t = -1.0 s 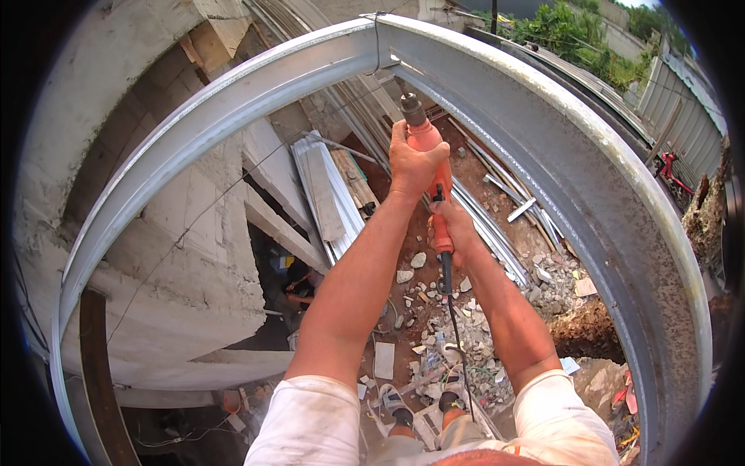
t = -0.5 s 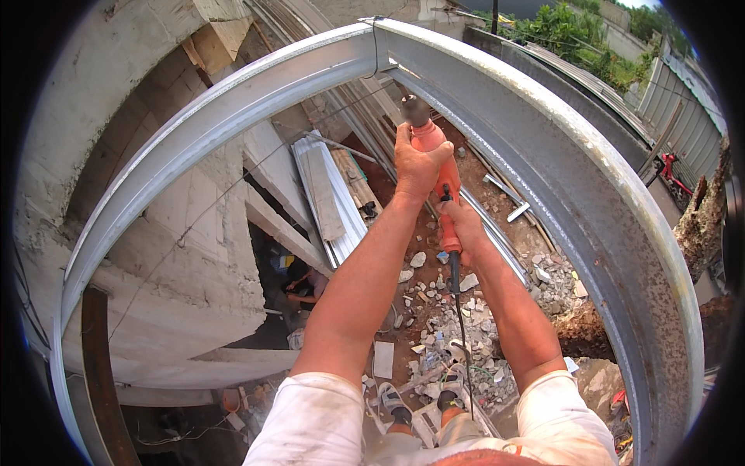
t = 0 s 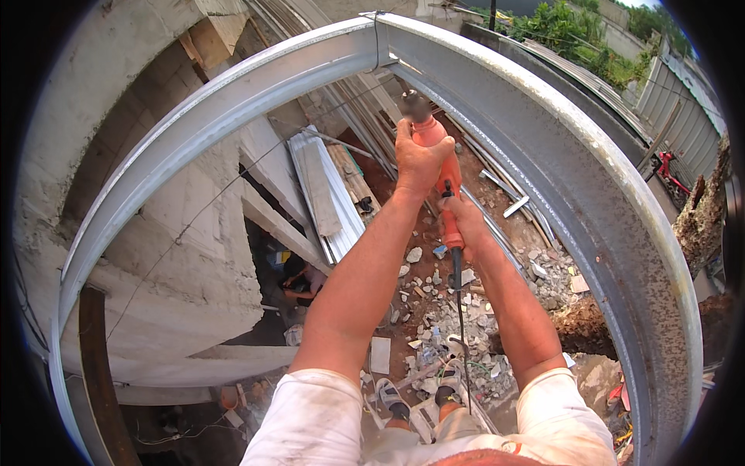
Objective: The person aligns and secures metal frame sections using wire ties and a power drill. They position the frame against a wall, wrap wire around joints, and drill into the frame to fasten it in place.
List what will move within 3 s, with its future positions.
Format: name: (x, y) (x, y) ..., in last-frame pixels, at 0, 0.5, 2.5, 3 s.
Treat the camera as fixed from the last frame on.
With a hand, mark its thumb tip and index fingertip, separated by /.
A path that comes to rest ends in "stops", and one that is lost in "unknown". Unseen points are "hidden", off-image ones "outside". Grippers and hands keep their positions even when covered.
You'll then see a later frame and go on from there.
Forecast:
orange corded power drill: (443, 167) (439, 167) (450, 302) (468, 342)
left hand: (449, 139)/(427, 121) (446, 142)/(422, 122) (469, 297)/(446, 250) (636, 270)/(632, 149)
right hand: (441, 202)/(443, 201) (435, 201)/(436, 200) (433, 306)/(429, 302) (454, 360)/(457, 350)

